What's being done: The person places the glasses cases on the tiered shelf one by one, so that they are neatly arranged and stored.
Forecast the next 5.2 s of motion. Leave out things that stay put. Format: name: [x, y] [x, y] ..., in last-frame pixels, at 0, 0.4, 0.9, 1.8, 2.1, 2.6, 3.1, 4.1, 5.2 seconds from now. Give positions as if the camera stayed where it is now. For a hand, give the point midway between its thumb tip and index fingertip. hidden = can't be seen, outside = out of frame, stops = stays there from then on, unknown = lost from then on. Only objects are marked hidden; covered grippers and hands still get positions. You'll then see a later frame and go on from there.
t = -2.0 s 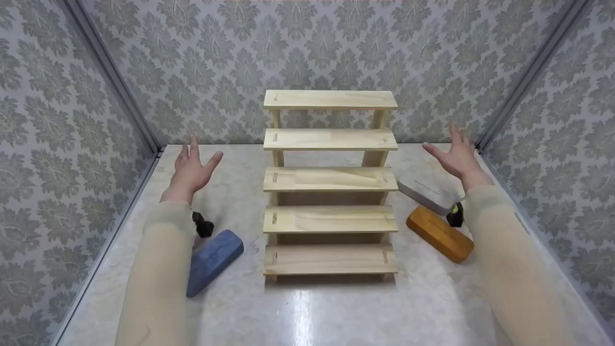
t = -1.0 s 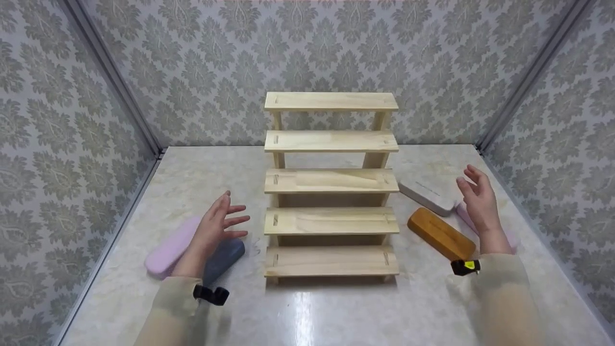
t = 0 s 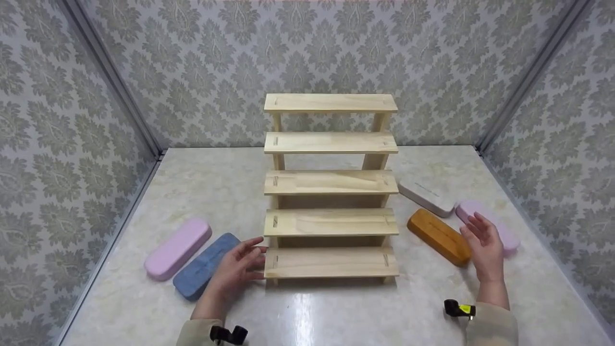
orange glasses case: [440, 236] [440, 236] [441, 237] [441, 236] [442, 235] [444, 235] [445, 233] [456, 220] [461, 156]
left hand: [258, 242] [265, 254] stops
right hand: [462, 216] [458, 230] [451, 237] [449, 243] [450, 241] [453, 239] [457, 235] [470, 224] [478, 163]

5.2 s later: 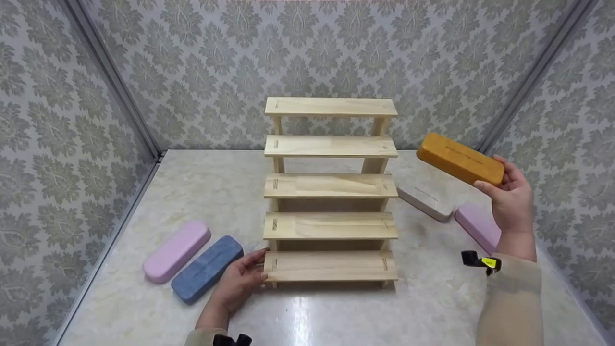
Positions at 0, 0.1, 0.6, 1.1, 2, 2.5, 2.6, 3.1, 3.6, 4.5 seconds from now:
orange glasses case: [460, 161] [458, 154] [437, 121] [407, 101] [350, 97] [341, 97] stops
right hand: [477, 168] [476, 161] [454, 126] [422, 103] [367, 91] [356, 91] stops

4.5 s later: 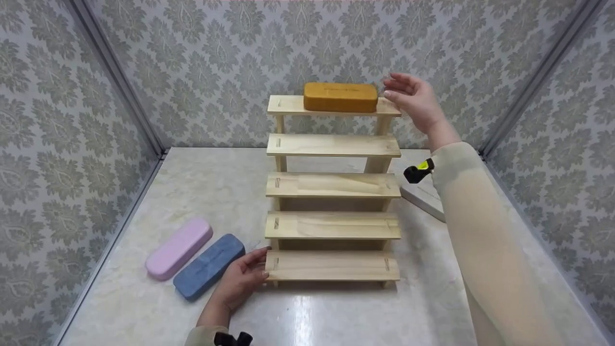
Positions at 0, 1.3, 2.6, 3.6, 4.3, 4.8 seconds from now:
white glasses case: [424, 201] [424, 201] [424, 201] [422, 200] [427, 197] [435, 189]
right hand: [381, 84] [439, 135] [440, 184] [426, 203] [434, 199] [444, 191]

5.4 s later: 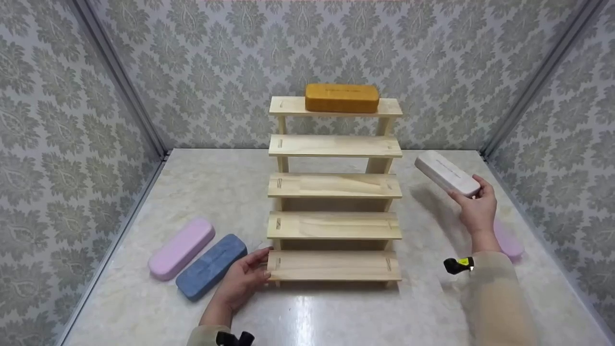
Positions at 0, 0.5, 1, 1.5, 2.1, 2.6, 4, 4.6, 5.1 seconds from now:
white glasses case: [448, 174] [454, 161] [455, 145] [439, 135] [391, 129] [359, 130] [341, 138] stops
right hand: [456, 181] [463, 169] [464, 155] [453, 144] [407, 134] [376, 132] [356, 135] stops

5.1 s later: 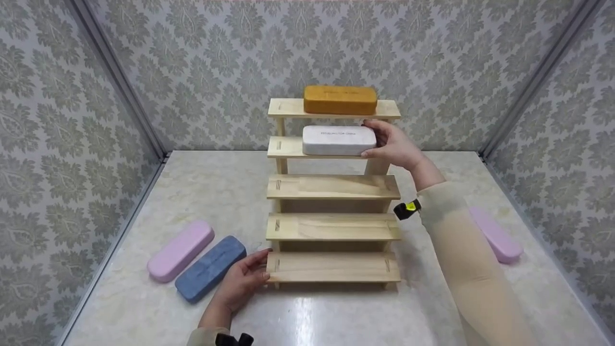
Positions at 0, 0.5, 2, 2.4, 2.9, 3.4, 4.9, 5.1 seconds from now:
right hand: [358, 137] [371, 137] [487, 190] [511, 213] [508, 231] [494, 238] [501, 235] [502, 231]

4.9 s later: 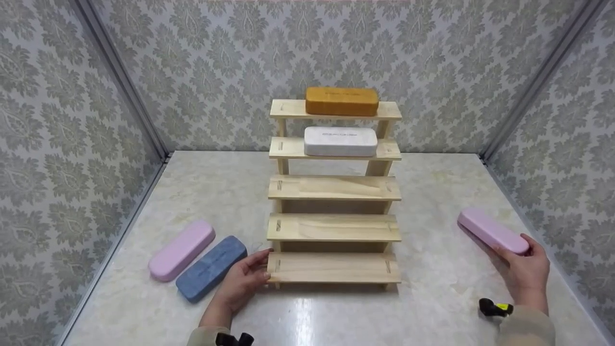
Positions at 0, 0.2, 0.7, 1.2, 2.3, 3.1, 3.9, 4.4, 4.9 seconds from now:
pink glasses case: [493, 233] [494, 229] [493, 215] [491, 205] [463, 188] [405, 178] [358, 179] [341, 181] [339, 182]
right hand: [501, 237] [502, 233] [502, 224] [502, 213] [477, 194] [420, 181] [372, 177] [354, 177] [352, 178]

